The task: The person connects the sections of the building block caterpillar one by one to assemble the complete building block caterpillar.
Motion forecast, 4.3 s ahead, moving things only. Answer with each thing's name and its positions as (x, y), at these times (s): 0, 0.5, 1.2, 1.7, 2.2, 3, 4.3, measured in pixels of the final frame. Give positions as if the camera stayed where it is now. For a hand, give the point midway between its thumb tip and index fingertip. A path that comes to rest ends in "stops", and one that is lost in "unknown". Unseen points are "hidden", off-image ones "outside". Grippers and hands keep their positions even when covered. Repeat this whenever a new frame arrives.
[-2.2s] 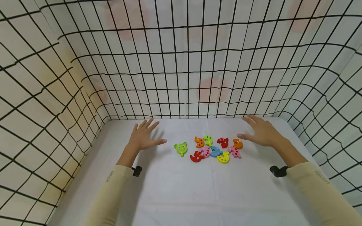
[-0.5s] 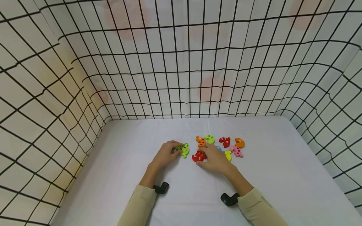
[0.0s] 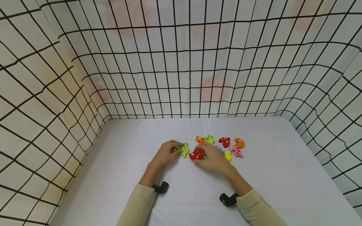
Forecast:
red caterpillar body block: (196, 155) (190, 155) (188, 157) (187, 157) (187, 156) (186, 156) hidden
orange dotted caterpillar body block: (200, 140) (200, 140) (200, 140) (200, 140) (201, 141) (200, 144) (198, 154)
right hand: (197, 155) (190, 155) (189, 157) (200, 149) (202, 142) (200, 143) (197, 154)

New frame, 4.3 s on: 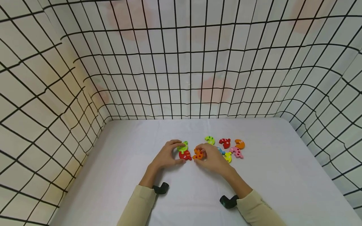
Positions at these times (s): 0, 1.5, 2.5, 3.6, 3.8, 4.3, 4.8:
orange dotted caterpillar body block: (199, 154) (192, 160) stops
pink caterpillar body block: (207, 151) (207, 151) (208, 153) (199, 152) (197, 153) stops
right hand: (197, 155) (207, 152) (208, 155) (200, 153) (198, 155) (197, 156) (197, 158)

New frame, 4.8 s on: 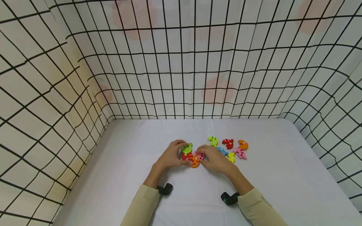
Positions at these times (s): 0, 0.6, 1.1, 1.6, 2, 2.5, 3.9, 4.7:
green caterpillar body block: (213, 141) (213, 141) (213, 141) (213, 140) (211, 143) (206, 146) (203, 148) (202, 147)
right hand: (199, 158) (212, 146) (214, 141) (213, 141) (212, 144) (206, 147) (209, 148) (220, 153)

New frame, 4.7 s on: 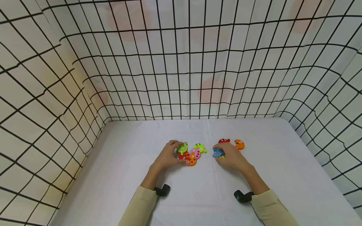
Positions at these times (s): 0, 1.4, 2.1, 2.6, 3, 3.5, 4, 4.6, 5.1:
blue caterpillar body block: (218, 153) (209, 150) (207, 152) (206, 151) stops
yellow caterpillar body block: (222, 158) hidden hidden hidden hidden (226, 158) (224, 159) (217, 154) (210, 152)
right hand: (217, 153) (208, 150) (205, 152) (205, 151) (217, 151) (226, 157) (223, 159) (216, 154) (209, 152)

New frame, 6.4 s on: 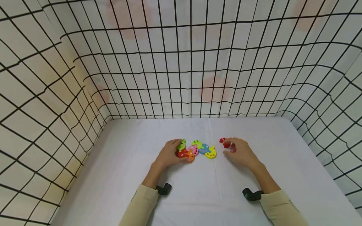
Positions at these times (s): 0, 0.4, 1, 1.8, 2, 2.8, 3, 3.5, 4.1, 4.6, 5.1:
red caterpillar body block: (225, 143) (226, 142) (226, 143) (220, 145) (218, 145) (214, 147) stops
pink caterpillar body block: hidden hidden hidden hidden hidden hidden hidden hidden (237, 152) (235, 153) (231, 147)
right hand: (226, 147) (228, 143) (227, 144) (221, 146) (220, 146) (216, 148) (216, 148) (221, 148) (237, 152) (235, 153) (232, 147)

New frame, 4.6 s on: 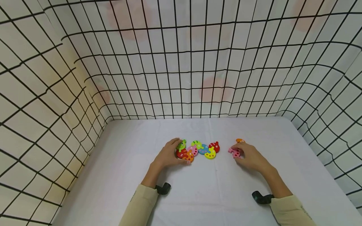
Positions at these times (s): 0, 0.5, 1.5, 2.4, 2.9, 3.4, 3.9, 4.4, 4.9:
pink caterpillar body block: (235, 153) (232, 147) (221, 142) stops
orange caterpillar tail block: (240, 141) (240, 141) (240, 141) (240, 141) (240, 141) (241, 144) (241, 147) (240, 148) (234, 148)
right hand: (235, 153) (232, 147) (221, 141) (221, 144) (234, 142) (241, 144) (241, 146) (240, 147) (235, 148)

